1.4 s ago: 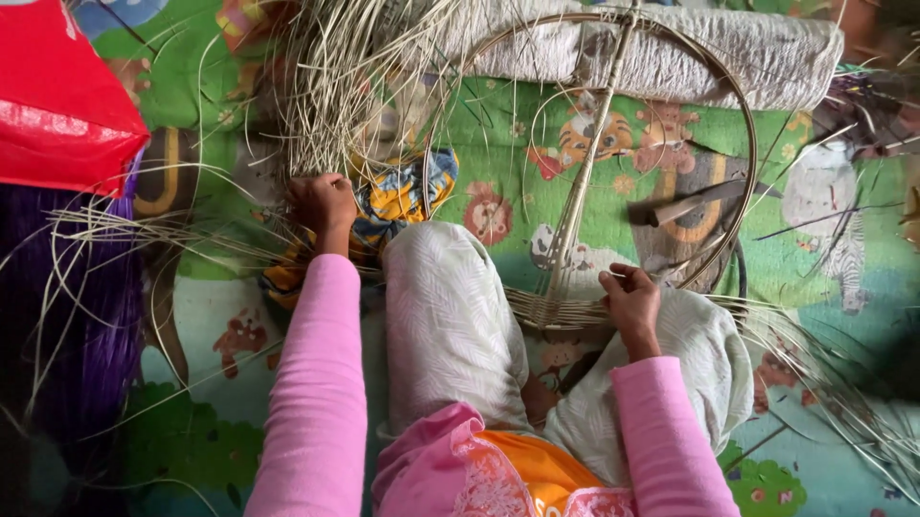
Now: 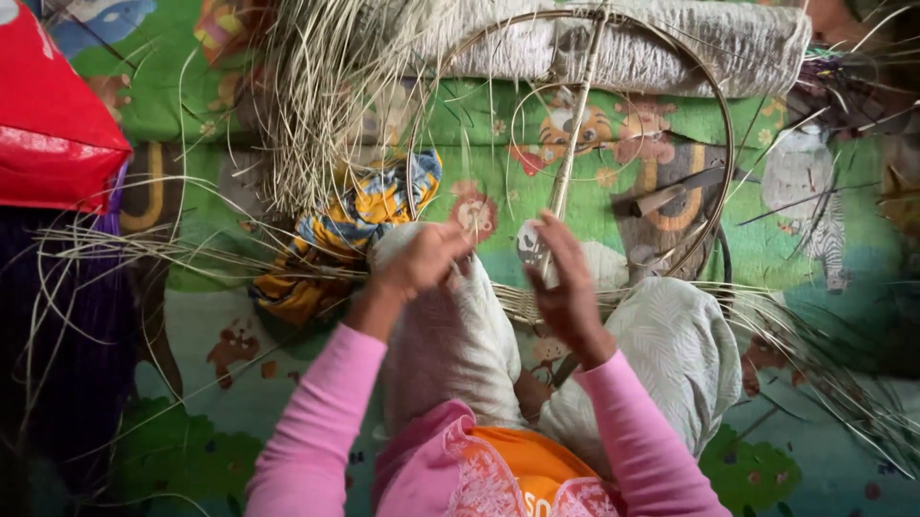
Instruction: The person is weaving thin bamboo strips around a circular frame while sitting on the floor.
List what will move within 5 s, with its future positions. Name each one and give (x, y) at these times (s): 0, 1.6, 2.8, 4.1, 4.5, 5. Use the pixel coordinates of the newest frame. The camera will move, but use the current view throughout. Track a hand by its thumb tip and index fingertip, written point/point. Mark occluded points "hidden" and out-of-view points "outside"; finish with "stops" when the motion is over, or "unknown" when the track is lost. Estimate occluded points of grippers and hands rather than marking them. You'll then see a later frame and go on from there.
thin bamboo strip: (469, 215) (579, 233) (582, 251) (602, 239) (595, 238) (600, 259)
left hand: (466, 238)/(471, 246) (509, 231)/(526, 228) (531, 228)/(539, 231) (559, 256)/(558, 258) (571, 253)/(565, 257) (468, 208)/(466, 208)
right hand: (528, 264)/(531, 225) (636, 247)/(636, 246) (626, 254)/(614, 257) (654, 270)/(644, 261) (644, 271)/(628, 271) (801, 311)/(783, 306)

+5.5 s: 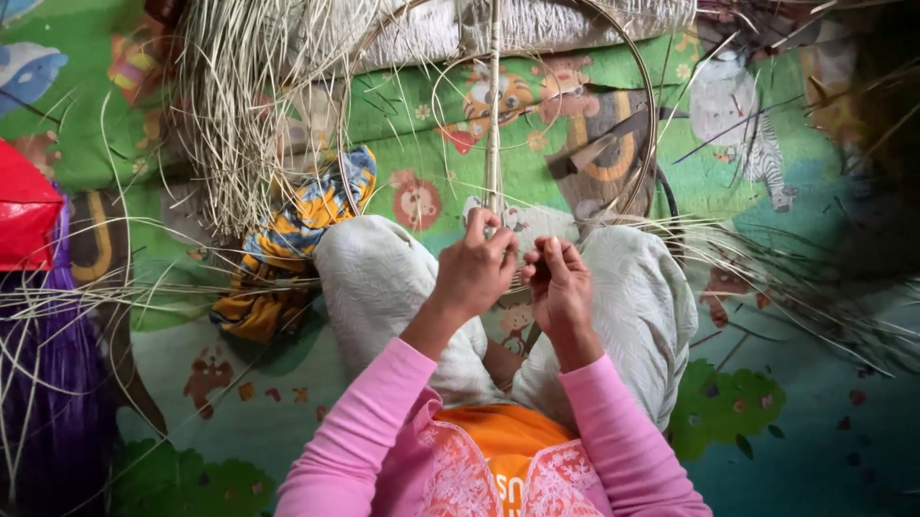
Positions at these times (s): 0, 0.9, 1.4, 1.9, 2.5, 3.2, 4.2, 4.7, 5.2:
thin bamboo strip: (526, 247) (539, 254) (530, 239) (528, 234) (514, 238) (505, 241) (494, 234) stops
left hand: (509, 249)/(505, 247) (500, 259)/(500, 258) (379, 195)/(377, 204) (524, 241)/(518, 242) (492, 258)/(498, 244) (498, 268)/(497, 255) (482, 236)/(483, 231) (472, 227)/(473, 227) (453, 221)/(453, 221)
right hand: (558, 238)/(545, 240) (593, 236)/(581, 236) (895, 273)/(884, 264) (554, 241)/(539, 229) (525, 236)/(523, 239) (512, 238)/(508, 241) (507, 238)/(505, 222) (506, 233)/(507, 237) (507, 233)/(511, 237)

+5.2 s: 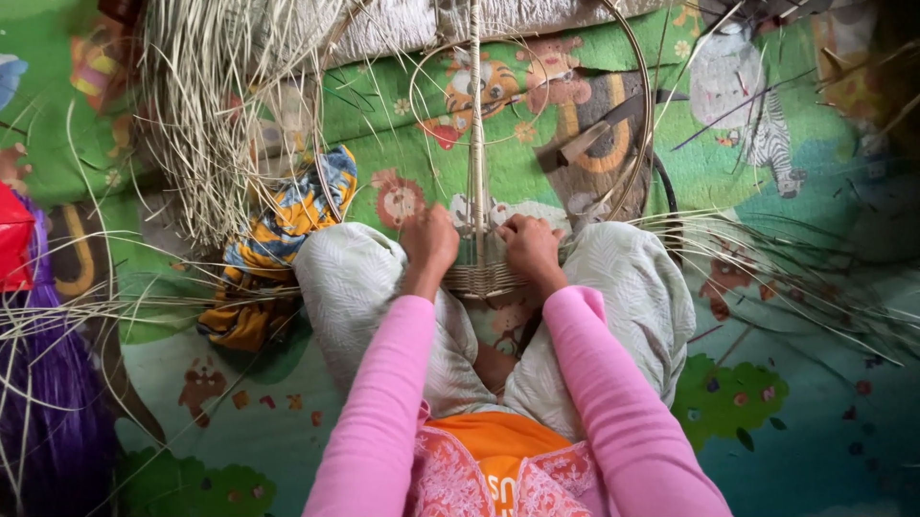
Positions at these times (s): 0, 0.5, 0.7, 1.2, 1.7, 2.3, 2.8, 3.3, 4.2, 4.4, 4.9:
thin bamboo strip: (482, 233) (483, 231) (484, 230) (481, 236) (496, 240) (495, 246) (497, 247) (497, 246) (487, 248) stops
left hand: (444, 222)/(445, 221) (457, 229)/(459, 223) (463, 231)/(459, 230) (428, 219)/(423, 215) (477, 245)/(487, 239) (485, 248)/(483, 253) (486, 254)/(484, 261) (492, 248)/(490, 250) (462, 245)/(472, 241) (459, 256)/(462, 253) (456, 259)/(465, 254)
right hand: (501, 232)/(505, 235) (506, 234)/(510, 235) (503, 232)/(508, 233) (507, 237)/(513, 238) (506, 243)/(506, 242) (504, 247)/(504, 247) (505, 253)/(503, 250) (504, 253)/(504, 236) (496, 263)/(499, 237) stops

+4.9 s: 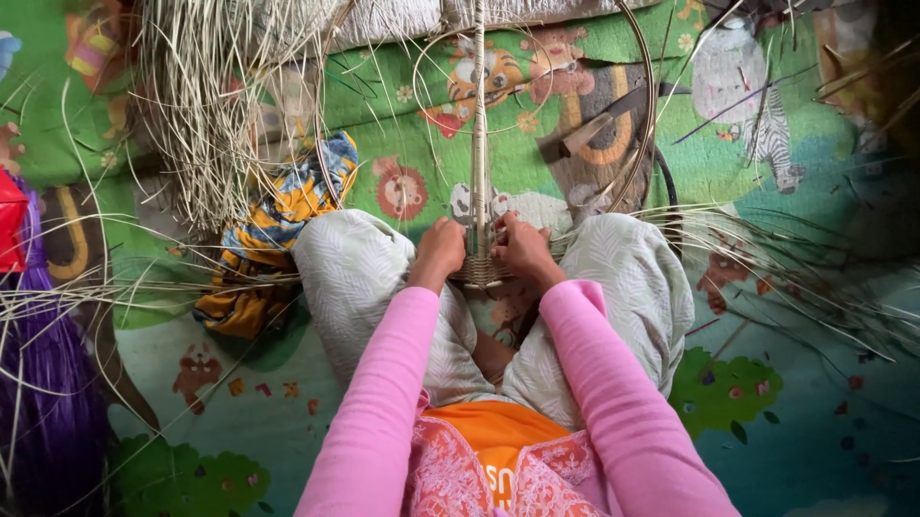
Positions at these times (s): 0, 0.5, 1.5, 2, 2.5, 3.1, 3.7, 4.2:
left hand: (454, 249)/(463, 244) (460, 245)/(461, 252) (451, 246)/(451, 245) (475, 258)/(481, 259) (483, 253)/(482, 256) (456, 245)/(470, 240) (463, 262)/(464, 252) (461, 239)/(470, 233)

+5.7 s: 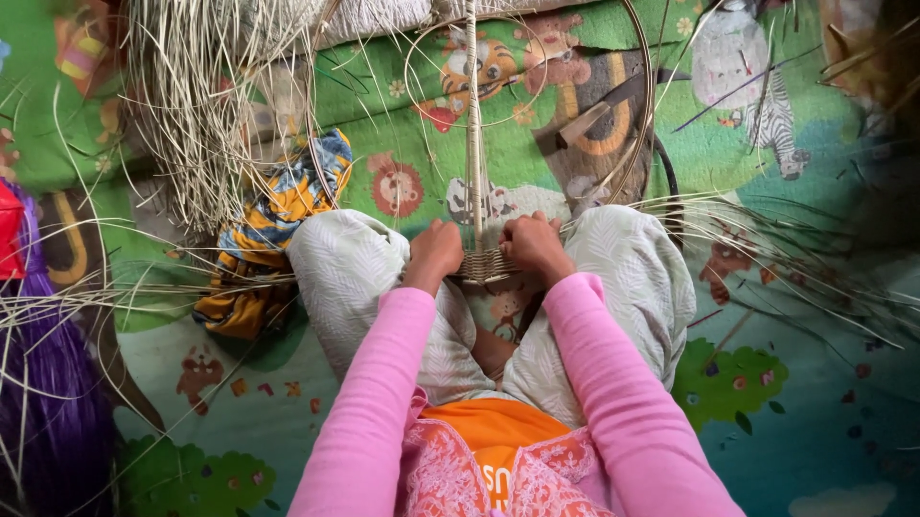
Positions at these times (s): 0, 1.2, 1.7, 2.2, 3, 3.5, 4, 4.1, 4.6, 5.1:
left hand: (449, 247)/(449, 248) (457, 249)/(452, 236) (474, 242)/(482, 238) (480, 249)/(480, 249) (478, 249)/(479, 247) (464, 244)/(475, 239) (456, 251)/(469, 240) (457, 252)/(469, 244) (455, 244)/(463, 231) (450, 247)/(463, 235)
right hand: (503, 249)/(507, 245) (502, 241)/(503, 240) (504, 239)/(500, 242) (510, 244)/(503, 245) (510, 244)/(505, 224) (496, 246)/(495, 219) (492, 250)/(498, 222) (491, 250)/(497, 222) (474, 244)/(495, 222) (475, 249)/(493, 224)

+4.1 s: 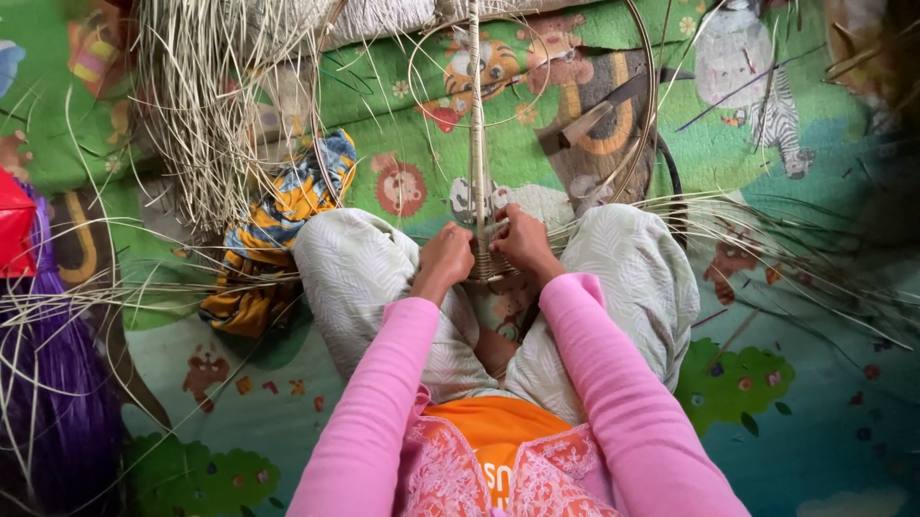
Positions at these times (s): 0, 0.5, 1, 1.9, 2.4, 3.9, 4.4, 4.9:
left hand: (458, 253)/(470, 245) (456, 245)/(464, 232) (452, 248)/(464, 236) (450, 246)/(460, 240) (450, 250)/(460, 249) (462, 243)/(465, 232) (462, 238)/(463, 219) (480, 251)/(480, 250)
right hand: (493, 251)/(499, 223) (475, 245)/(496, 223) (477, 249)/(494, 224) (478, 246)/(492, 228) (473, 245)/(492, 228) (497, 243)/(498, 224) (506, 249)/(503, 245) (506, 245)/(506, 246)

